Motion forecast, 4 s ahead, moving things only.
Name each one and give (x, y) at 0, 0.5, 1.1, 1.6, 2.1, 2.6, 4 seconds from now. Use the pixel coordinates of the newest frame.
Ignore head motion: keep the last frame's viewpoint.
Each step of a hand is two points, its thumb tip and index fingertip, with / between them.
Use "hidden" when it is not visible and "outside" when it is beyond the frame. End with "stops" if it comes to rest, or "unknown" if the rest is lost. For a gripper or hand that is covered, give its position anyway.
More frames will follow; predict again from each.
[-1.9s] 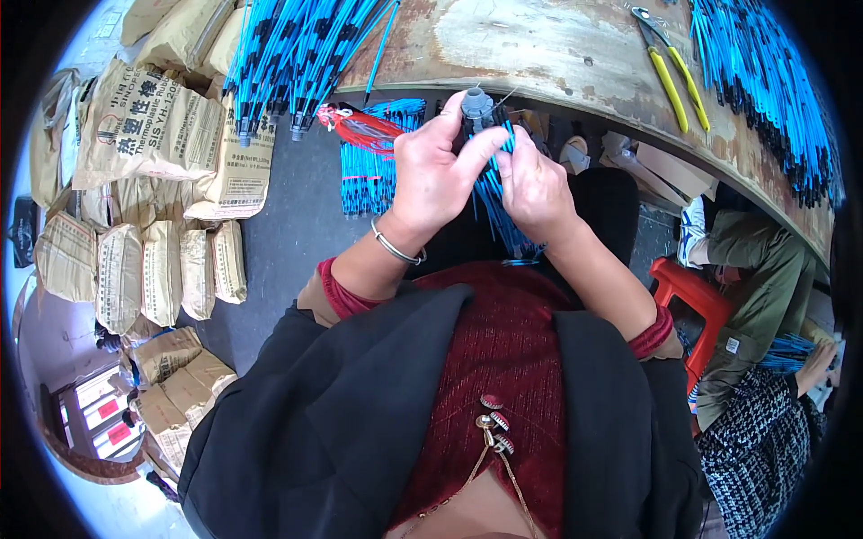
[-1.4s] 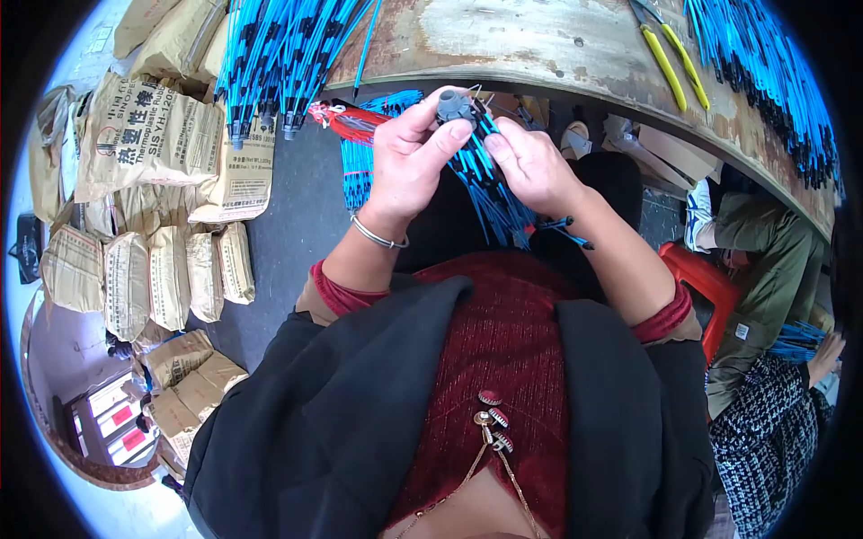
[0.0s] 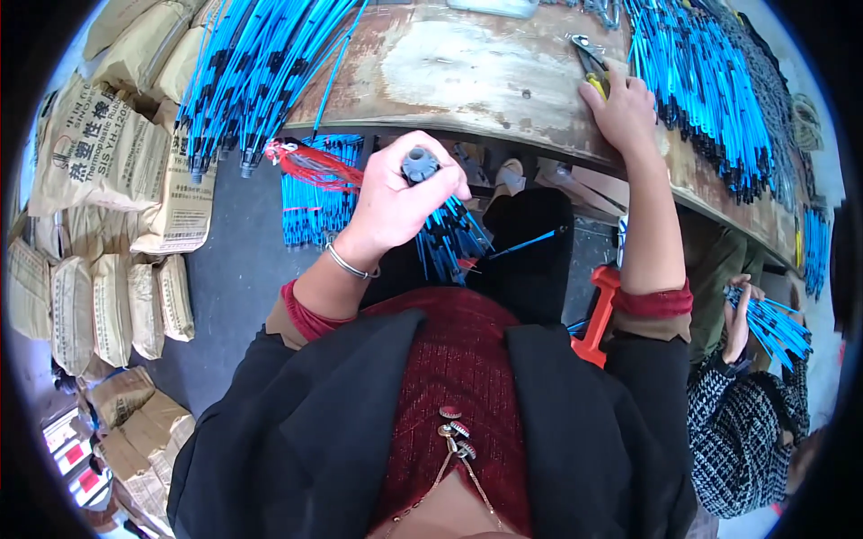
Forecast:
bundle of blue umbrella ribs: (442, 226) (446, 245) (450, 240) (466, 268) (468, 261) (464, 262) (454, 260)
yellow-handled pliers: (596, 74) (552, 206) (539, 198) (551, 303) (556, 285) (555, 288) (538, 254)
left hand: (451, 170)/(449, 168) (485, 227)/(484, 178) (503, 225)/(487, 186) (507, 279)/(519, 225) (503, 283)/(522, 234) (504, 279)/(517, 234) (504, 244)/(500, 218)
right hand: (596, 84)/(616, 63) (561, 218)/(563, 168) (572, 202)/(542, 191) (582, 342)/(543, 316) (592, 348)/(550, 317) (588, 341)/(552, 304) (552, 273)/(543, 242)

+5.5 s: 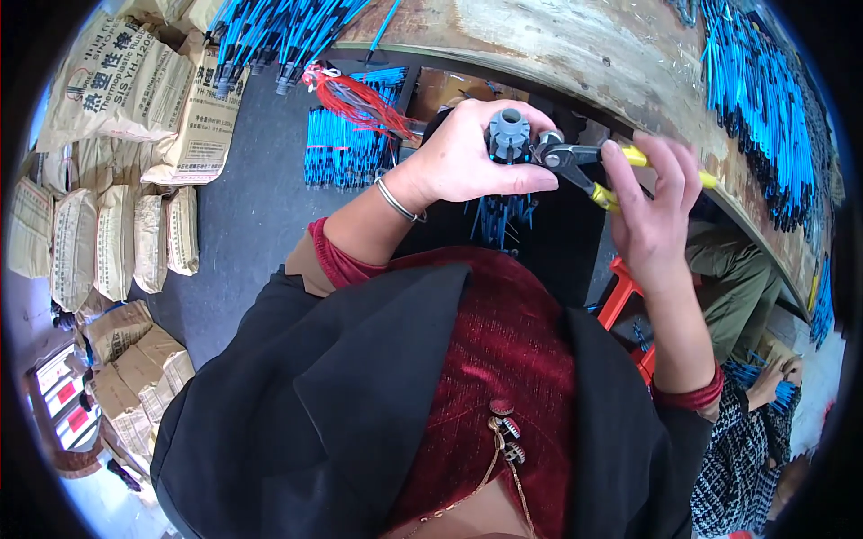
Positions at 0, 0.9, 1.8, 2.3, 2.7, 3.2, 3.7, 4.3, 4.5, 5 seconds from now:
bundle of blue umbrella ribs: (504, 195) (528, 225) (532, 215) (524, 214) (521, 225) (489, 203) (496, 196) (411, 143) (476, 146) (595, 224)
yellow-handled pliers: (604, 168) (598, 273) (618, 240) (605, 241) (621, 255) (609, 212) (568, 215) (630, 72) (638, 87) (638, 87)
left hand: (545, 187)/(547, 140) (559, 250)/(580, 211) (567, 238)/(578, 199) (559, 226)/(568, 194) (551, 234)/(565, 200) (522, 197)/(549, 150) (527, 185)/(537, 150) (295, 57)/(326, 48) (304, 50)/(338, 49) (498, 121)/(522, 134)
right hand: (626, 183)/(605, 150) (607, 325)/(585, 267) (625, 286)/(632, 208) (614, 266)/(605, 223) (632, 294)/(620, 266) (613, 259)/(606, 238) (585, 256)/(587, 243) (649, 132)/(663, 103) (617, 209)/(634, 175) (653, 293)/(667, 225)

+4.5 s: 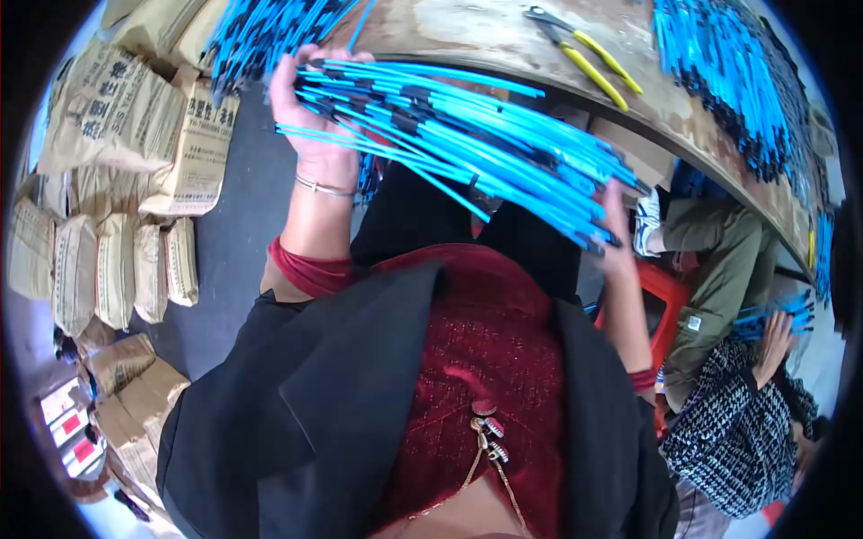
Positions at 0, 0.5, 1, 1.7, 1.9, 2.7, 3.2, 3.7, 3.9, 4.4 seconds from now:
bundle of blue umbrella ribs: (438, 128) (563, 187) (559, 184) (527, 202) (525, 207) (518, 204) (528, 190) (528, 187) (528, 187) (541, 188)
left hand: (285, 58)/(312, 55) (464, 112)/(488, 123) (462, 133)/(469, 114) (504, 201)/(503, 187) (497, 185)/(496, 178) (496, 165)/(480, 167) (512, 168)/(495, 175) (512, 173)/(500, 170) (513, 175)/(501, 172) (523, 189)/(516, 179)
right hand: (587, 177)/(600, 145) (625, 229)/(623, 162) (612, 209)/(587, 168) (508, 209)/(543, 137) (516, 227)/(534, 174) (530, 195)/(547, 176) (527, 163)/(542, 158) (528, 161)/(542, 156) (528, 157)/(541, 153) (548, 148)/(558, 143)

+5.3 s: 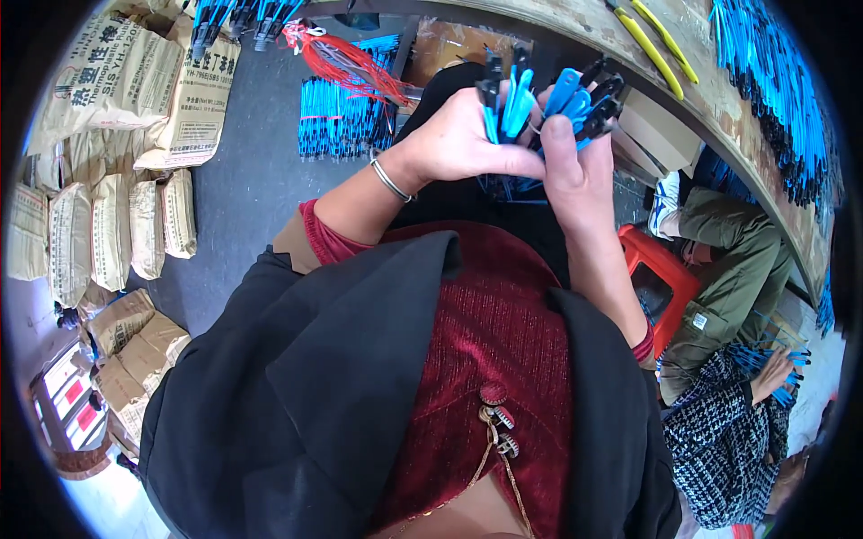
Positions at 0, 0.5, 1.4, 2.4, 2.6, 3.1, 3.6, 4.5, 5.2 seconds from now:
bundle of blue umbrella ribs: (537, 128) (503, 142) (528, 157) (555, 120) (547, 124) (498, 171) (507, 173) (511, 162) (536, 126)
gray notched plastic hub: hidden hidden hidden hidden hidden (484, 104) (515, 133) (520, 136) (548, 102)
left hand: (535, 162)/(536, 134) (503, 147)/(508, 130) (530, 156)/(533, 136) outside unknown
right hand: (549, 117)/(563, 86) (502, 208)/(533, 115) (520, 167)/(535, 158) (549, 134)/(551, 106) (543, 148)/(562, 134) (502, 195)/(511, 172) (501, 199)/(521, 165) (503, 187)/(521, 151) (520, 150)/(533, 135)

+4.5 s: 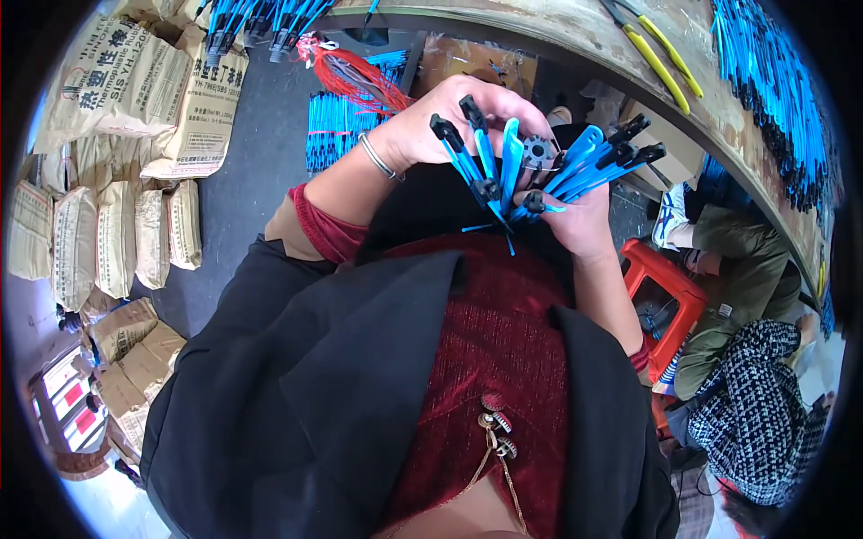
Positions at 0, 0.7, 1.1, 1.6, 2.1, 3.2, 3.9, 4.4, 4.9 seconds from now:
bundle of blue umbrella ribs: (526, 178) (549, 142) (546, 148) (563, 197) (542, 193) (540, 183) (537, 188) (538, 173) (529, 164)
gray notched plastic hub: (537, 152) (562, 119) (553, 127) (568, 176) (549, 160) (550, 166) (545, 167) (543, 157) (526, 155)
left hand: (499, 169)/(542, 139) (540, 140)/(560, 108) (555, 158)/(554, 120) (560, 193)/(571, 162) (544, 181)/(552, 152) (541, 165)/(570, 124) (507, 197)/(530, 152) (535, 211)/(533, 151) (533, 179)/(519, 148)
right hand: (517, 202)/(535, 167) (533, 166)/(546, 151) (527, 173)/(538, 153) (590, 187)/(581, 163) (549, 194)/(560, 177) (544, 189)/(539, 133) (528, 195)/(537, 133) (526, 191)/(540, 124) (543, 171)/(567, 115)

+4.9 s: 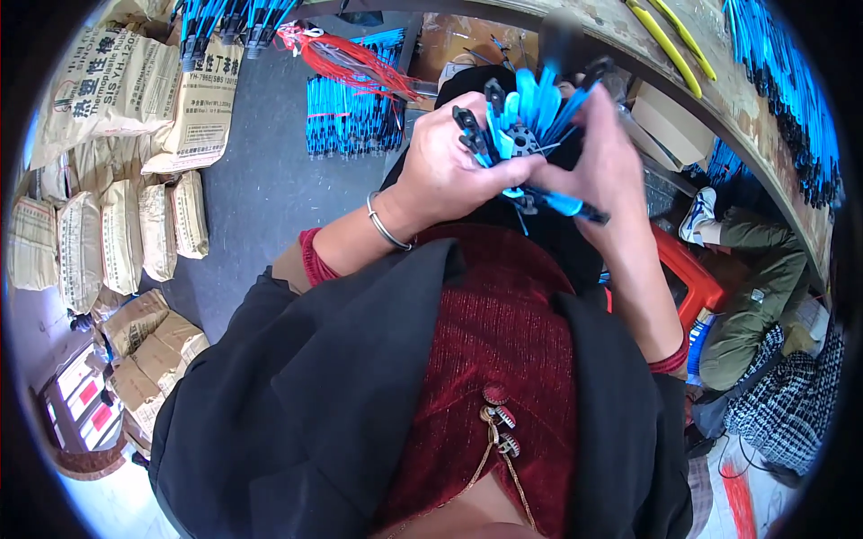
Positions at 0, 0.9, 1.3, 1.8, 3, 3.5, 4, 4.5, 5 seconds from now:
bundle of blue umbrella ribs: (526, 151) (535, 145) (549, 152) (559, 177) (563, 150) (562, 166) (557, 166) (551, 164) (548, 161)
yellow-handled pliers: (665, 31) (665, 31) (665, 31) (661, 12) (630, 184) (629, 230) (598, 232) (585, 241) (581, 241)
gray notched plastic hub: (522, 141) (535, 130) (538, 145) (547, 172) (560, 139) (558, 158) (546, 153) (542, 155) (538, 151)
left hand: (529, 167)/(514, 134) (549, 156)/(541, 120) (552, 166)/(546, 139) (555, 197)/(563, 178) (578, 177)/(576, 134) (568, 193)/(580, 158) (554, 204)/(573, 171) (547, 205)/(566, 172) (544, 200)/(561, 166)
right hand: (542, 157)/(567, 97) (543, 163)/(544, 143) (632, 130)/(630, 113) (671, 18)/outside (630, 190)/(628, 171) (630, 263)/(622, 207) (573, 301)/(594, 215) (598, 297)/(574, 237) (601, 304)/(548, 240)

